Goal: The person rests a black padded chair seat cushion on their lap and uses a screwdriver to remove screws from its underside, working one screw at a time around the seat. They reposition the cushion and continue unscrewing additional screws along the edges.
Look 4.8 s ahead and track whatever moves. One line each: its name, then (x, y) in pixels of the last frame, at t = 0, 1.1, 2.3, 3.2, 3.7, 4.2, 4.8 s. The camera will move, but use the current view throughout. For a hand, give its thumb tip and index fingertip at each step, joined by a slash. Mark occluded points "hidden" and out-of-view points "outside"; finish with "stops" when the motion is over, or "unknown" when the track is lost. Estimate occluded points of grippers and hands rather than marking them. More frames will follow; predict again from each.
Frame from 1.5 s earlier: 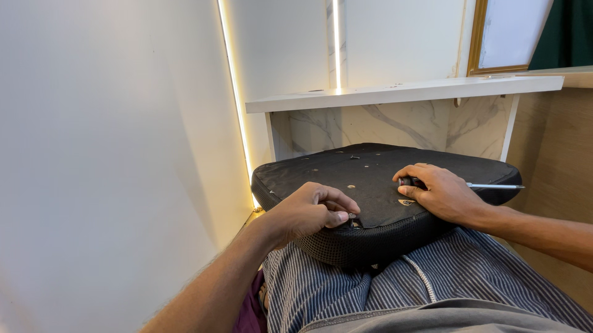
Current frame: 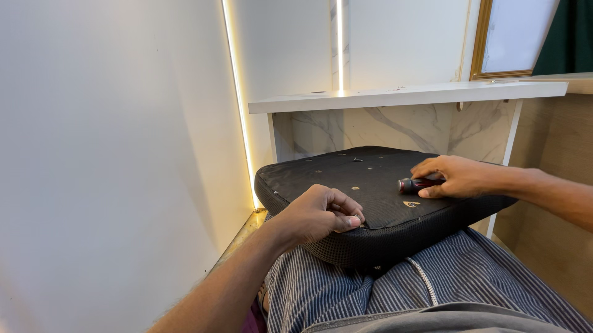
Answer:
black and red screwdriver: (432, 184) (381, 133) (374, 137) stops
right hand: (417, 195)/(411, 175) (383, 108)/(379, 123) (372, 121)/(361, 121) (384, 112)/(369, 94) (374, 130)/(365, 117) (371, 133)/(361, 116) (369, 135)/(354, 116)

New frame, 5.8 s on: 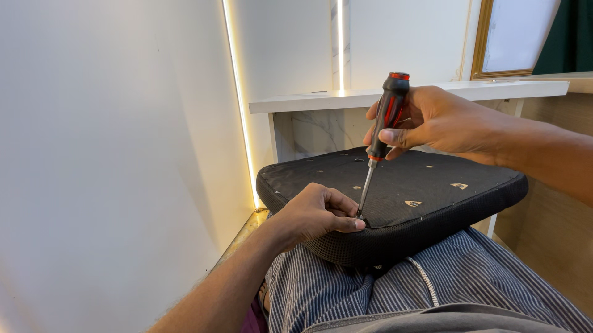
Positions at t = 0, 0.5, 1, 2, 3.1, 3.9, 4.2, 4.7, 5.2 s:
right hand: (376, 136)/(371, 119) (378, 133)/(369, 114) (377, 130)/(364, 117) (374, 127)/(360, 114) (380, 133)/(372, 131) (381, 128)/(379, 123) (379, 137)/(378, 128) (383, 132)/(385, 121) (379, 134)/(385, 114)

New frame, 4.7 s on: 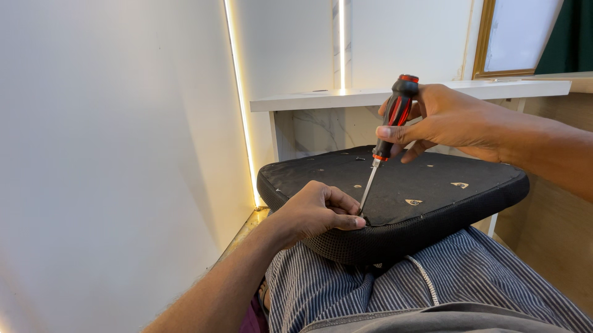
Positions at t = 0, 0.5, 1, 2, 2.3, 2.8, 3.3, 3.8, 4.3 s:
right hand: (385, 131)/(386, 120) (381, 133)/(387, 113) (385, 135)/(392, 112) (386, 124)/(401, 124) (382, 127)/(373, 115) (378, 130)/(368, 115) (379, 133)/(373, 114) (383, 136)/(385, 114) (387, 140)/(381, 115)

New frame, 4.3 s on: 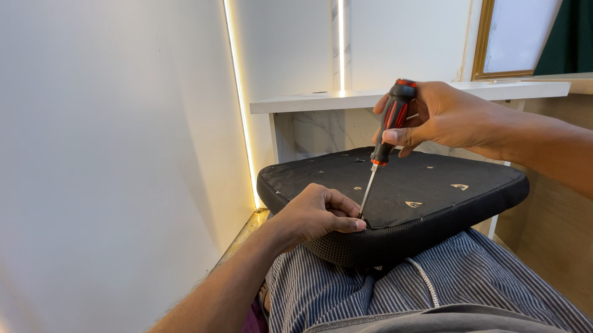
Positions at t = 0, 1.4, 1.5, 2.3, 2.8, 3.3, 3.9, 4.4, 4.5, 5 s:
right hand: (386, 141)/(380, 116) (380, 132)/(370, 117) (387, 134)/(388, 121) (385, 125)/(373, 101) (381, 115)/(374, 103) (392, 124)/(384, 103) (387, 123)/(389, 112) (388, 120)/(388, 111) (386, 117)/(392, 114) (390, 121)/(390, 109)

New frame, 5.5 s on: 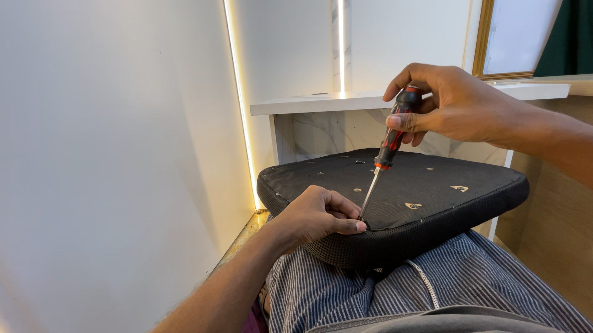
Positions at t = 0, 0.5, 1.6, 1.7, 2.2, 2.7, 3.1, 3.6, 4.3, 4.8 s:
right hand: (393, 122)/(394, 104) (396, 120)/(387, 111) (393, 127)/(381, 108) (393, 128)/(393, 116) (404, 125)/(394, 118) (393, 121)/(384, 112) (389, 123)/(401, 120) (392, 128)/(409, 119) (393, 131)/(389, 114) (389, 130)/(400, 120)

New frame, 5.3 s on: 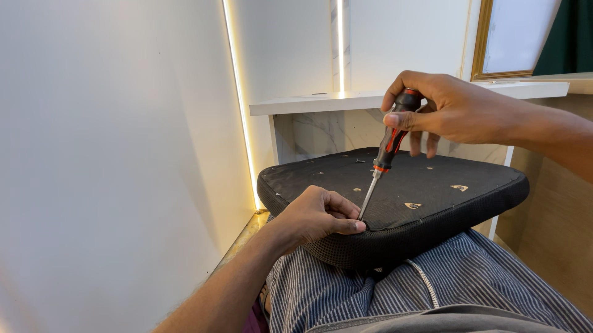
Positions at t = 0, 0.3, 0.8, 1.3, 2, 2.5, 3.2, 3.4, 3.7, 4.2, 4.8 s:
right hand: (388, 117)/(388, 115) (389, 123)/(387, 113) (381, 128)/(399, 120) (385, 116)/(392, 119) (385, 129)/(379, 112) (387, 117)/(386, 110) (388, 124)/(391, 114) (389, 119)/(384, 114) (382, 120)/(392, 120) (380, 128)/(388, 114) (378, 130)/(393, 120)

